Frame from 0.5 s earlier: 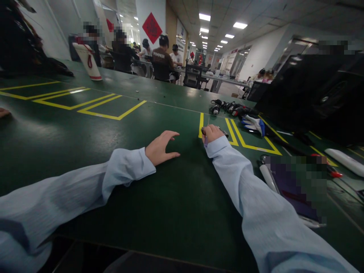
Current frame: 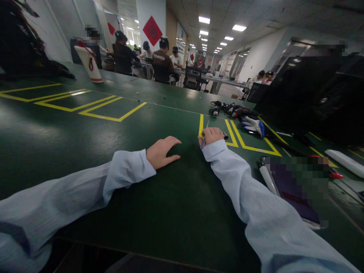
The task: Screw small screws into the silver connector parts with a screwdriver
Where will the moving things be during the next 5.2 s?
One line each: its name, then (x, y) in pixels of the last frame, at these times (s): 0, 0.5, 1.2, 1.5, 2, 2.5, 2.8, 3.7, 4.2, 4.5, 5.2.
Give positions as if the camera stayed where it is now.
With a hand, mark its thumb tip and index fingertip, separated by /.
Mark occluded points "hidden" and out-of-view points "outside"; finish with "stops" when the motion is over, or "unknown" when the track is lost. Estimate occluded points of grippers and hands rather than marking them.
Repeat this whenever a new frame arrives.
purple-handled screwdriver: (205, 138) (167, 181) (201, 139) (196, 147) (169, 184) (205, 165) (206, 169) (204, 168) (210, 174) (210, 177) (208, 179)
silver connector part: (204, 134) (204, 135) (190, 144) (183, 149) (169, 159) (172, 172) (174, 174) (181, 157) (172, 157) stops
left hand: (180, 156)/(182, 144) (183, 196)/(190, 178) (187, 199)/(197, 176) (187, 195)/(196, 178) (167, 143)/(166, 150) (180, 174)/(183, 169) (177, 180)/(185, 176) (179, 179)/(186, 174) (175, 156)/(178, 150) (173, 159)/(178, 148) (173, 161)/(179, 150)
right hand: (200, 137)/(202, 136) (154, 181)/(149, 174) (200, 138)/(200, 134) (196, 142)/(194, 141) (165, 176)/(164, 176) (193, 159)/(191, 166) (192, 161)/(192, 170) (192, 163)/(192, 172) (197, 163)/(189, 173) (195, 175)/(193, 176) (194, 179)/(192, 181)

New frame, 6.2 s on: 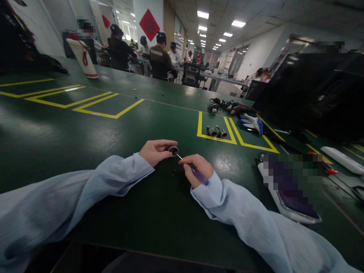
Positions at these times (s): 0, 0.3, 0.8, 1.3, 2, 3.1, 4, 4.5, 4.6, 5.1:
purple-handled screwdriver: (195, 172) (191, 173) (188, 177) (206, 165) (199, 172) (188, 173) (203, 168) (193, 186) (194, 184) (190, 173)
right hand: (186, 165)/(179, 165) (184, 164)/(177, 164) (182, 166)/(176, 166) (192, 166)/(190, 168) (191, 167)/(187, 172) (179, 167)/(174, 167) (188, 170)/(185, 173) (182, 183)/(180, 189) (183, 180)/(179, 186) (182, 166)/(176, 166)

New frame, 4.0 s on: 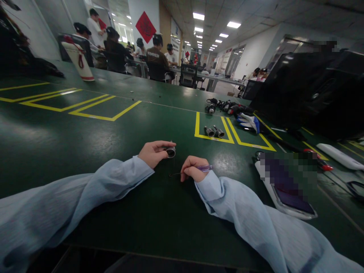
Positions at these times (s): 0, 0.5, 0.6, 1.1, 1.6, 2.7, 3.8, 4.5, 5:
purple-handled screwdriver: (200, 168) (190, 186) (191, 184) (187, 174) (187, 174) (204, 134) (196, 159) (191, 177) (200, 171)
silver connector part: (170, 152) (171, 152) (170, 152) (171, 152) (172, 154) (178, 135) (182, 130) stops
silver connector part: (209, 131) (209, 131) (209, 131) (209, 131) (209, 131) hidden (192, 151) (180, 175) (170, 150)
left hand: (173, 156)/(175, 146) (173, 156)/(175, 146) (174, 156)/(175, 145) (173, 156)/(174, 144) (174, 154)/(174, 147) (179, 138)/(182, 132) (185, 170)/(194, 159) (172, 175)/(182, 171) (172, 167)/(175, 170)
right hand: (185, 171)/(182, 173) (179, 184)/(178, 190) (180, 180)/(176, 187) (179, 167)/(173, 167) (178, 166)/(173, 166) (203, 132)/(205, 129) (191, 154)/(193, 154) (174, 181)/(183, 172) (187, 165)/(182, 165)

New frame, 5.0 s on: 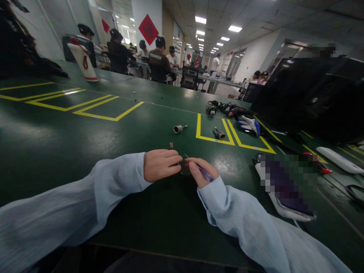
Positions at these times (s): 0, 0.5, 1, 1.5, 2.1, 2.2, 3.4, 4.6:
purple-handled screwdriver: (202, 171) (209, 167) (207, 167) (214, 165) (210, 166) (211, 166) (205, 169) (193, 179)
silver connector part: (172, 150) (174, 152) (176, 154) (181, 165) (180, 164) (181, 169) (175, 154) (174, 157)
left hand: (175, 166)/(178, 170) (173, 158)/(177, 147) (179, 164)/(178, 150) (183, 174)/(186, 161) (182, 174)/(186, 160) (182, 177)/(187, 164) (179, 165)/(180, 150) (177, 158)/(178, 152)
right hand: (190, 165)/(185, 165) (193, 157)/(190, 173) (192, 157)/(190, 172) (199, 153)/(195, 169) (195, 156)/(192, 172) (197, 155)/(194, 171) (190, 160)/(188, 178) (185, 173)/(182, 175)

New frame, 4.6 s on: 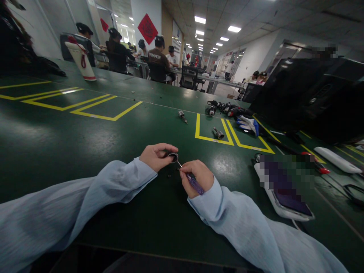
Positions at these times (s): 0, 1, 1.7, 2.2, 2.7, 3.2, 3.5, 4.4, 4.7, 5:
purple-handled screwdriver: (192, 180) (205, 172) (205, 170) (203, 169) (195, 172) (192, 174) (191, 176) (198, 173) (196, 175) (204, 171)
right hand: (183, 174)/(181, 175) (190, 164)/(192, 174) (191, 166)/(195, 176) (189, 162)/(193, 171) (183, 167)/(180, 167) (181, 169)/(177, 170) (181, 170)/(177, 170) (182, 165)/(183, 176) (181, 168)/(183, 180) (186, 164)/(189, 178)

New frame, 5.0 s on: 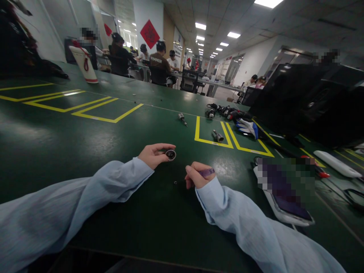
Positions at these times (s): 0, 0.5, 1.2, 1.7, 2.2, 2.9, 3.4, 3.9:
purple-handled screwdriver: (202, 174) (194, 176) (191, 178) (196, 179) (201, 158) (218, 137) (226, 141) (199, 170)
silver connector part: (170, 155) (172, 157) (171, 159) (170, 157) (171, 140) (204, 133) (207, 134) (207, 134)
silver connector part: (218, 136) (218, 136) (218, 136) (218, 136) (218, 136) (215, 133) (222, 136) (186, 163)
left hand: (172, 159)/(175, 148) (174, 161)/(174, 149) (172, 160)/(175, 153) (170, 158)/(174, 152) (175, 143)/(176, 134) (207, 137)/(206, 126) (205, 160)/(207, 153) (181, 176)/(190, 162)
right hand: (185, 167)/(188, 181) (182, 169)/(179, 170) (179, 173)/(177, 174) (184, 172)/(180, 174) (191, 149)/(189, 155) (216, 139)/(218, 137) (216, 139)/(224, 140) (182, 172)/(193, 170)

